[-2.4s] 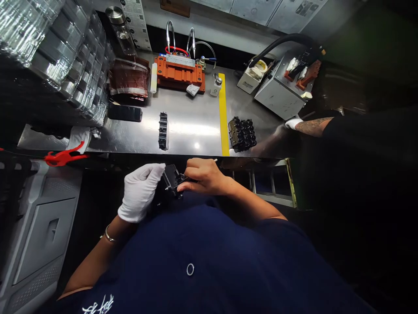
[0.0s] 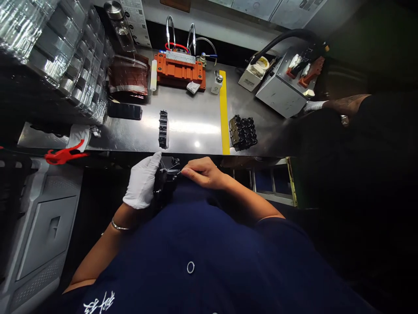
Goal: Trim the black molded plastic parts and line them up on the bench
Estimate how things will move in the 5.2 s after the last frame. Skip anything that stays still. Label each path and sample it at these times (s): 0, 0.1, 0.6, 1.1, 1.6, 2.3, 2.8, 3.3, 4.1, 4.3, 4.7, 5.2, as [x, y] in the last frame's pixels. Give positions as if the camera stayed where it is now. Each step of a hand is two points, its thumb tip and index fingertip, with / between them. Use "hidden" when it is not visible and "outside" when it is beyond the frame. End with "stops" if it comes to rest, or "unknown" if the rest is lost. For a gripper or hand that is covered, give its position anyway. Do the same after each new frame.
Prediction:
black molded plastic part: [167, 179] [165, 179] [169, 177] [170, 176] [164, 169] [169, 165] [156, 157] [173, 125] stops
black molded plastic part: hidden hidden hidden hidden hidden hidden hidden hidden [217, 136] [203, 147] [215, 156] [211, 158]
thin metal trimming knife: [193, 170] [192, 168] [192, 174] [199, 171] [192, 174] [202, 164] [186, 171] [207, 166] [228, 162] [221, 160] [246, 139] [239, 141]
left hand: [164, 151]/[164, 165] [163, 151]/[162, 165] [165, 154]/[165, 165] [164, 154]/[163, 168] [150, 149]/[155, 159] [175, 166]/[178, 164] [144, 141]/[151, 141] [143, 167]/[142, 163] [197, 148]/[194, 144] [205, 141]/[200, 138] [215, 150]/[208, 144] [212, 154]/[200, 145]
right hand: [181, 171]/[181, 176] [183, 169]/[182, 174] [184, 179]/[191, 188] [177, 196]/[196, 185] [175, 190]/[182, 176] [185, 171]/[190, 170] [172, 181]/[171, 168] [168, 135]/[173, 134] [222, 139]/[221, 142] [212, 159]/[212, 153] [231, 130]/[231, 137] [226, 132]/[228, 139]

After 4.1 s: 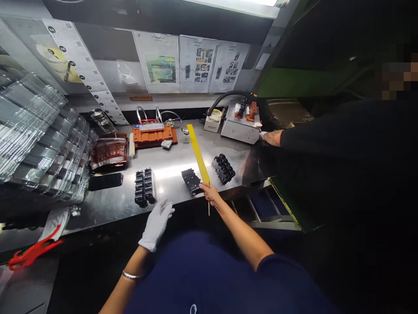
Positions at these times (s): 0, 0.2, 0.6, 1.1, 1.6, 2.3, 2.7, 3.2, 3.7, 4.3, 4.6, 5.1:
black molded plastic part: [192, 181] [177, 199] [184, 210] [181, 212] [187, 215] [189, 218] [191, 219] [191, 219] [190, 218] [189, 218] [189, 218] [193, 207]
thin metal trimming knife: [209, 204] [198, 207] [209, 184] [203, 188] [213, 187] [216, 200] [217, 205] [219, 202] [220, 202] [221, 208] [221, 211] [220, 192]
left hand: [171, 204]/[169, 199] [176, 195]/[173, 191] [180, 205]/[178, 198] [178, 211]/[171, 201] [185, 215]/[179, 204] [185, 218]/[180, 208] [187, 218]/[182, 207] [188, 219]/[181, 208] [188, 218]/[181, 208] [186, 218]/[179, 209] [186, 217]/[179, 207] [190, 213]/[189, 204]
right hand: [196, 184]/[198, 186] [187, 210]/[189, 202] [193, 181]/[197, 185] [188, 185]/[194, 189] [193, 187]/[200, 191] [201, 202]/[207, 204] [201, 206]/[208, 208] [203, 206]/[209, 208] [203, 205]/[209, 208] [203, 207]/[208, 212] [203, 209]/[209, 216] [204, 197]/[206, 190]

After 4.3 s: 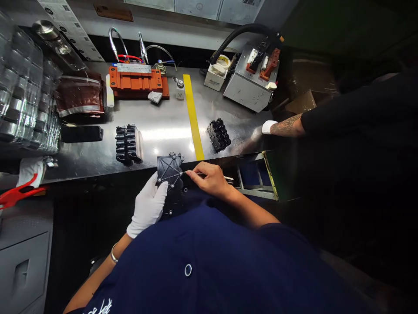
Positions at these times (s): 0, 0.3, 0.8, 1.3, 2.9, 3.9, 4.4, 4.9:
black molded plastic part: [170, 181] [170, 182] [175, 171] [161, 170] [130, 170] [101, 177] [79, 182] [61, 181]
thin metal trimming knife: [206, 175] [206, 179] [208, 159] hidden [192, 165] [168, 170] [179, 167] [159, 185]
left hand: [166, 181]/[162, 171] [166, 181]/[161, 170] [169, 177]/[172, 168] [156, 185]/[156, 174] unknown
right hand: [186, 172]/[192, 178] [186, 175]/[192, 181] [188, 163]/[192, 154] [188, 166]/[189, 160] [168, 173]/[167, 156] [156, 171]/[158, 171] [171, 165]/[173, 168] [148, 188]/[146, 186]

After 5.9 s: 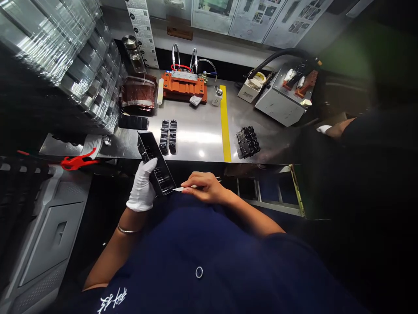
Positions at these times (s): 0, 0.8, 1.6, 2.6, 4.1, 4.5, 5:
black molded plastic part: [156, 164] [164, 186] [154, 205] [160, 197] [167, 184] [165, 186] [158, 187]
thin metal trimming knife: [189, 188] [199, 145] [209, 158] [202, 170] [204, 168] [203, 170] [192, 178]
left hand: [156, 158]/[159, 159] [169, 181]/[175, 174] [160, 198]/[167, 198] [167, 187]/[174, 184] [171, 193]/[164, 175] [171, 193]/[161, 179] [164, 194]/[159, 179]
right hand: [182, 193]/[180, 191] [191, 145]/[190, 147] [192, 172]/[191, 169] [181, 163]/[190, 174] [179, 196]/[198, 183] [178, 198]/[200, 183] [184, 179]/[193, 182]

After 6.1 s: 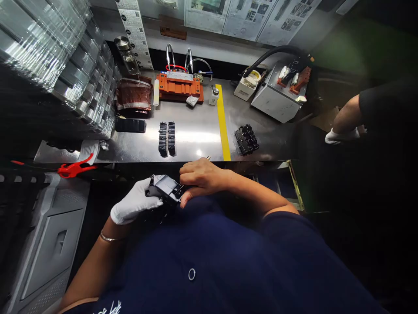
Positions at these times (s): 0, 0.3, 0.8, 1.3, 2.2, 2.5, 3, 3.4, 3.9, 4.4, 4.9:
black molded plastic part: [166, 193] [164, 190] [166, 191] [165, 189] [168, 156] [150, 161] [158, 167] [157, 170] [156, 175] [155, 173] [149, 169]
thin metal trimming knife: [194, 174] [192, 171] [191, 178] [193, 174] [201, 153] [189, 157] [192, 159] [195, 158] [186, 159] [193, 184] [185, 170]
left hand: [166, 200]/[169, 186] [164, 195]/[167, 185] [166, 198]/[169, 186] [166, 194]/[169, 185] [136, 162]/[116, 156] [154, 168]/[151, 156] [155, 169]/[157, 158] [150, 175]/[153, 161] [151, 177]/[155, 165] [155, 182]/[158, 163] [152, 173]/[155, 165]
right hand: [178, 208]/[190, 187] [175, 203]/[185, 182] [176, 205]/[193, 187] [175, 202]/[190, 184] [188, 153]/[196, 162] [182, 154]/[177, 160] [183, 158]/[181, 159] [189, 154]/[190, 159] [183, 158]/[183, 164] [182, 207]/[200, 190] [175, 184]/[187, 177]

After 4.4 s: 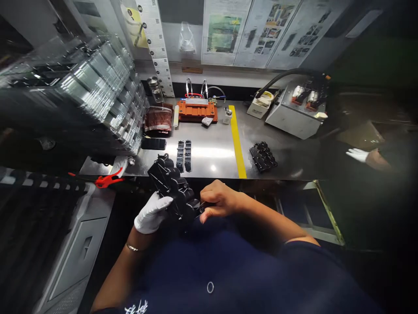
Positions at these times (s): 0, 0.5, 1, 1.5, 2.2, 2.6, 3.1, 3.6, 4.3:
black molded plastic part: [174, 188] [168, 185] [172, 184] [185, 180] [163, 187] [163, 192] [166, 191] [170, 193] [181, 200]
thin metal trimming knife: [208, 201] [200, 188] [205, 189] [218, 170] [198, 183] [200, 195] [205, 188] [207, 183] [217, 177]
left hand: [174, 197]/[177, 180] [171, 189]/[174, 181] [168, 186]/[172, 181] [172, 189]/[174, 187] [170, 187]/[170, 179] [169, 203]/[173, 187] [173, 198]/[174, 194] [174, 195]/[176, 182] [174, 200]/[179, 188]
right hand: [197, 224]/[214, 208] [191, 201]/[202, 194] [193, 197]/[205, 199] [203, 178]/[205, 166] [190, 182]/[192, 187] [193, 204]/[197, 201] [187, 214]/[200, 199] [186, 200]/[199, 192] [198, 191]/[204, 191]

